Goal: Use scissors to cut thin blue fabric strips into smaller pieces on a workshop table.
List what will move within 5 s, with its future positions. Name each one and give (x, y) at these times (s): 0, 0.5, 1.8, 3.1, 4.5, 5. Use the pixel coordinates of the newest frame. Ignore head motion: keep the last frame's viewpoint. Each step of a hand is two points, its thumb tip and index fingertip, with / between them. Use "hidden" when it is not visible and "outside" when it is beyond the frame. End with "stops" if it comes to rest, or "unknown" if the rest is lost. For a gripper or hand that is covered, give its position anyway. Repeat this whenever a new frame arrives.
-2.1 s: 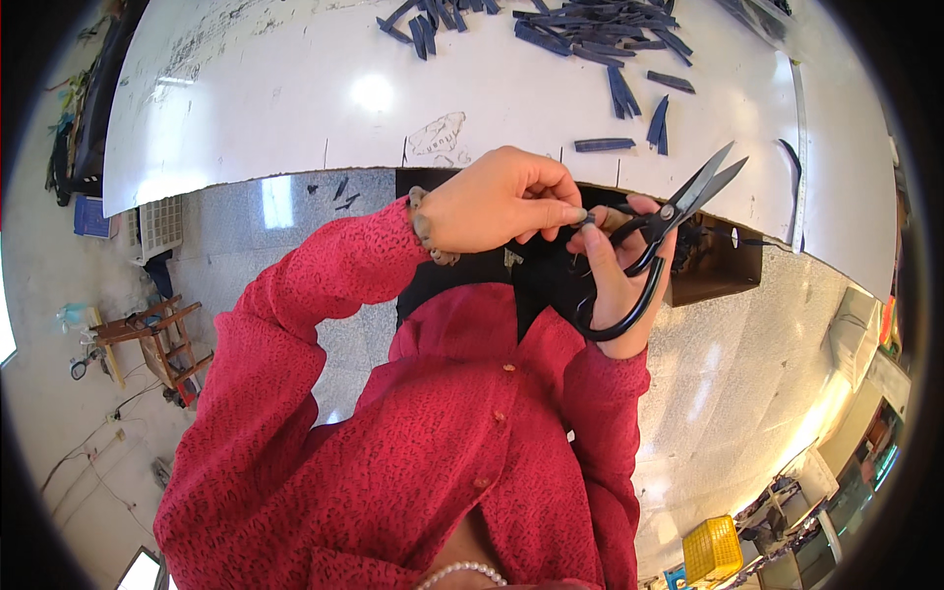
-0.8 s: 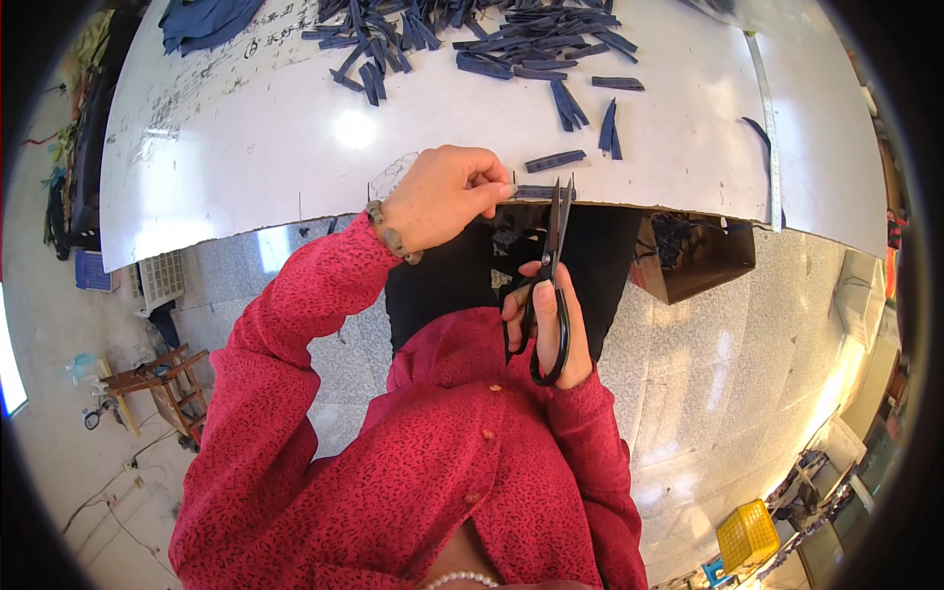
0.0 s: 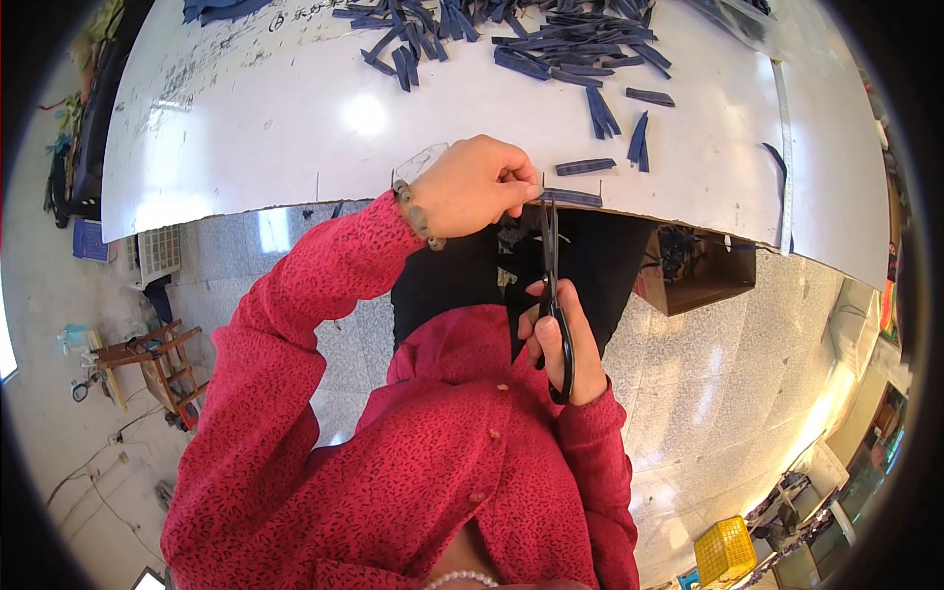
black scissors: (552, 288) (552, 260) (675, 225) (571, 260) (554, 255) (669, 243)
long blue fabric strip: (561, 195) (561, 196) (577, 220) (558, 194) (531, 182) (589, 144)
short blue fabric piece: hidden hidden hidden hidden (572, 161) (573, 104)
left hand: (533, 190)/(528, 197) (534, 191)/(526, 199) (550, 216)/(549, 219) (530, 192)/(525, 195) (524, 178)/(520, 185) (578, 145)/(579, 145)
right hand: (534, 319)/(535, 295) (525, 276)/(536, 276) (613, 234)/(647, 213) (557, 275)/(545, 275) (540, 273)/(539, 277) (618, 257)/(632, 235)

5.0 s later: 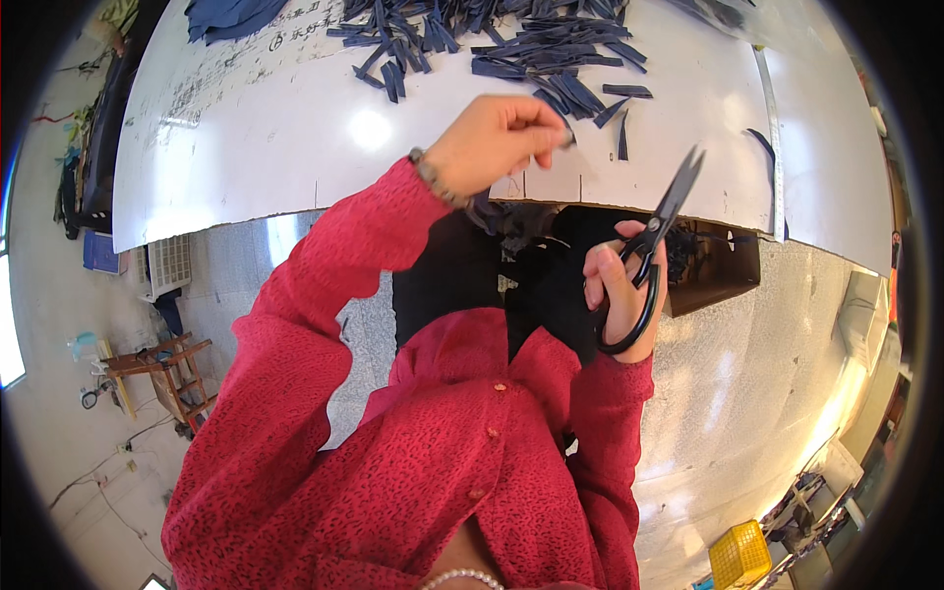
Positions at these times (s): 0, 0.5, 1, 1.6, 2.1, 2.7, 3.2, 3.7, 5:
black scissors: (653, 232) (647, 210) (642, 209) (655, 224) (563, 263) (558, 278) (536, 263) (537, 255) (644, 235)
long blue fabric strip: (568, 140) (573, 231) (563, 232) (548, 201) (544, 194) (539, 191) (543, 193) (522, 190) (542, 194)
left hand: (557, 141)/(560, 142) (560, 226)/(563, 218) (551, 228)/(556, 223) (516, 197)/(516, 201) (511, 193)/(507, 196) stops
right hand: (601, 248)/(618, 227) (586, 225)/(610, 205) (572, 236)/(604, 204) (607, 217)/(641, 198) (552, 290)/(541, 275) (570, 297)/(531, 285) (524, 289)/(516, 281) (514, 268)/(519, 276) (600, 233)/(620, 219)

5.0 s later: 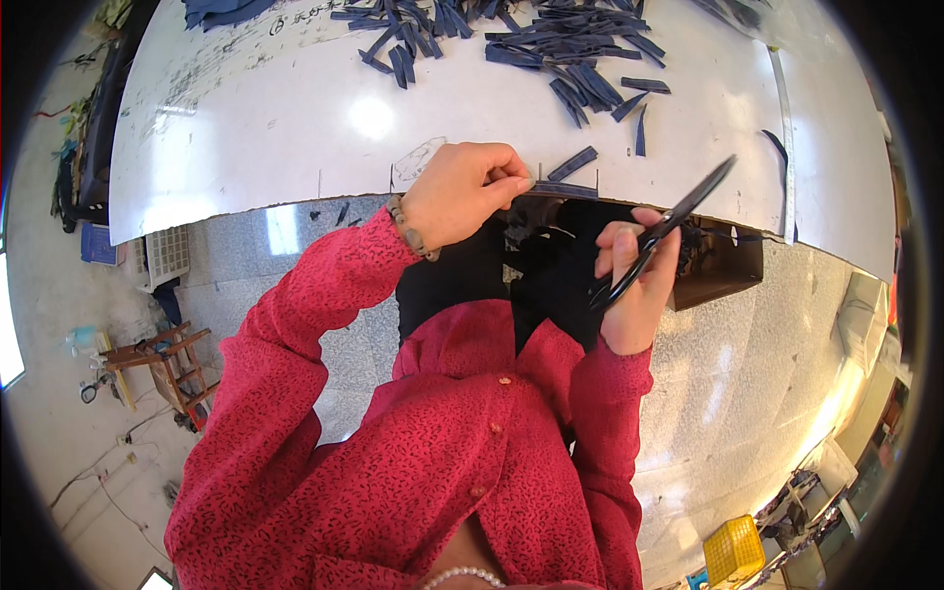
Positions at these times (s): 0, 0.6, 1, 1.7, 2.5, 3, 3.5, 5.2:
black scissors: (658, 233) (545, 285) (548, 257) (635, 262) (660, 226) (669, 198) (581, 261) (549, 276)
long blue fabric strip: (555, 187) (553, 188) (555, 191) (586, 201) (586, 234) (561, 185) stops
left hand: (525, 185)/(519, 187) (523, 183)/(519, 185) (525, 186)/(520, 188) (571, 179)/(571, 183) (579, 234)/(573, 241) (518, 184)/(517, 187) (513, 182)/(509, 183) (521, 181)/(520, 187)
right hand: (614, 230)/(633, 215) (537, 315)/(523, 299) (533, 276)/(526, 271) (634, 288)/(603, 269) (594, 237)/(626, 212) (615, 203)/(644, 190) (565, 280)/(555, 272) (519, 303)/(532, 290)

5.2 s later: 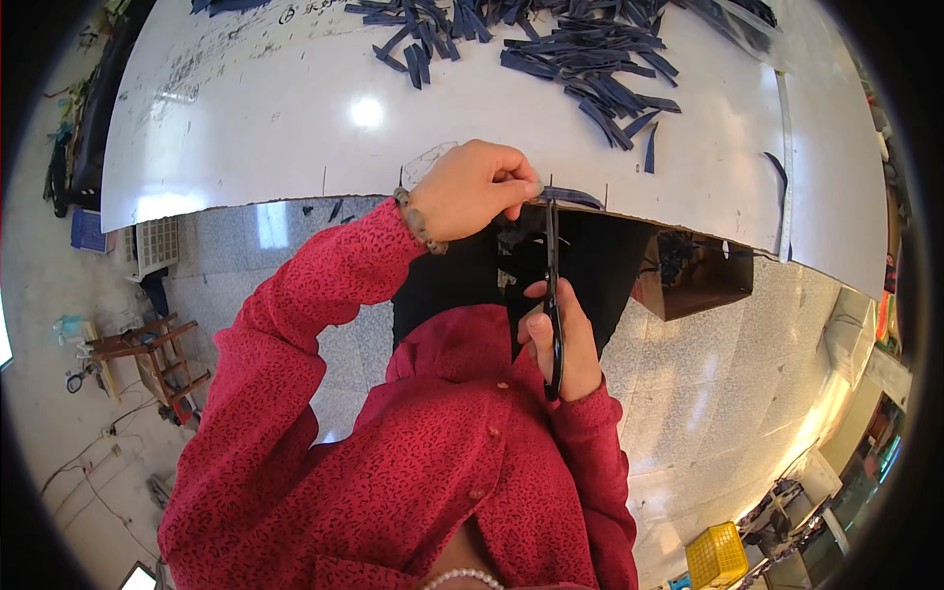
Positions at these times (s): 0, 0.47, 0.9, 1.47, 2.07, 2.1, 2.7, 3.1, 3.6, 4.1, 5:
black scissors: (553, 286) (553, 280) (547, 283) (553, 266) (561, 257) (568, 260) (681, 241) (676, 238) (608, 260) (552, 283) (589, 272)
long blue fabric strip: (563, 195) (567, 196) (565, 197) (563, 200) (542, 178) (542, 178) (603, 237) (580, 217) (565, 193) (566, 193) (548, 180)
left hand: (531, 190)/(528, 196) (532, 191)/(530, 198) (529, 193)/(525, 197) (532, 193)/(528, 199) (529, 182)/(527, 191) (529, 180)/(528, 190) (592, 230)/(588, 239) (547, 211)/(548, 214) (531, 188)/(525, 189) (532, 187)/(526, 191) (535, 179)/(531, 185)
right hand: (524, 313)/(534, 298) (525, 304)/(530, 292) (521, 300)/(525, 290) (527, 289)/(530, 282) (537, 290)/(541, 283) (540, 297)/(543, 282) (619, 241)/(649, 222) (620, 233)/(652, 215) (582, 279)/(585, 256) (532, 310)/(530, 298) (573, 300)/(560, 284)

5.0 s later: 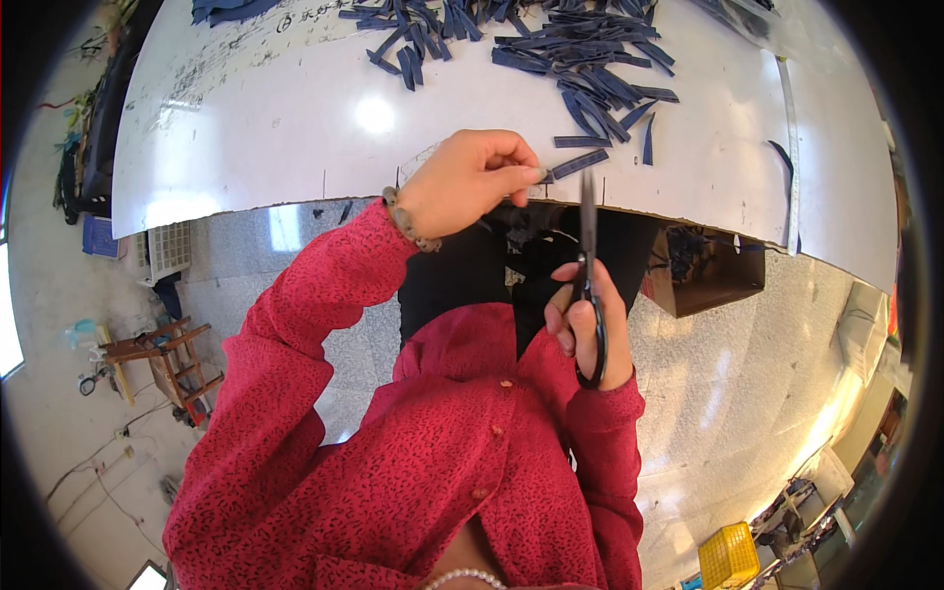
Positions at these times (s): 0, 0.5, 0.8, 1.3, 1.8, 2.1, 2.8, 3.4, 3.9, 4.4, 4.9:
black scissors: (587, 268) (686, 243) (663, 237) (672, 228) (580, 256) (581, 259) (554, 267) (556, 253) (638, 239) (656, 225) (587, 264)
long blue fabric strip: (544, 177) (599, 226) (593, 243) (566, 184) (563, 188) (562, 188) (564, 193) (539, 181) (571, 244) (570, 209) (566, 194)
left hand: (530, 176)/(527, 182) (585, 222)/(584, 226) (583, 239)/(581, 244) (530, 186)/(526, 188) stops
right hand: (569, 298)/(560, 281) (619, 255)/(653, 227) (596, 250)/(629, 225) (622, 222)/(654, 209) (562, 272)/(552, 272) (571, 272)/(551, 275) (541, 294)/(531, 283) (534, 269)/(537, 280) (573, 257)/(605, 230) (606, 226)/(638, 209) (558, 282)/(562, 271)

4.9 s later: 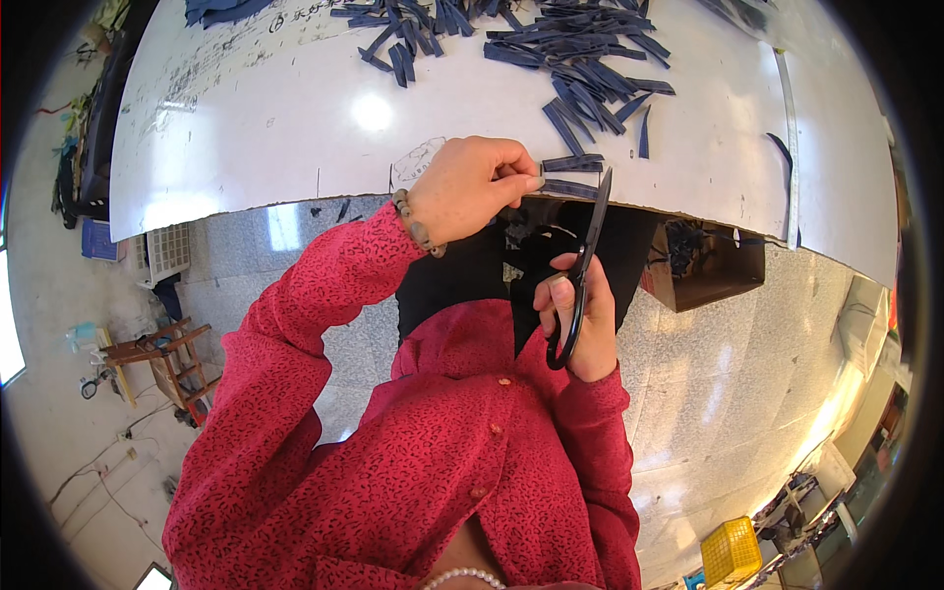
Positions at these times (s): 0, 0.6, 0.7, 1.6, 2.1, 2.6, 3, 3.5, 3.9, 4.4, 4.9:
black scissors: (584, 258) (576, 261) (575, 263) (613, 266) (568, 262) (573, 261) (553, 281) (547, 259) (550, 253) (664, 264) (714, 271)
long blue fabric strip: (562, 187) (559, 185) (561, 187) (559, 208) (563, 184) (561, 184) (562, 186) (563, 187) (537, 180) (626, 136) (638, 150)
left hand: (530, 183)/(526, 185) (528, 184)/(527, 182) (529, 184)/(527, 184) (528, 199)/(537, 186) (540, 181)/(530, 175) (532, 179)/(525, 177) (532, 179)/(524, 183) (533, 179)/(526, 183) (531, 177)/(524, 180) (624, 133)/(616, 149) (632, 144)/(621, 156)
right hand: (555, 276)/(559, 265) (554, 277)/(551, 275) (551, 280)/(550, 277) (582, 284)/(584, 268) (550, 279)/(539, 275) (564, 275)/(541, 275) (537, 308)/(531, 291) (530, 269)/(522, 277) (529, 265)/(528, 281) (671, 286)/(629, 264) (679, 287)/(675, 258)

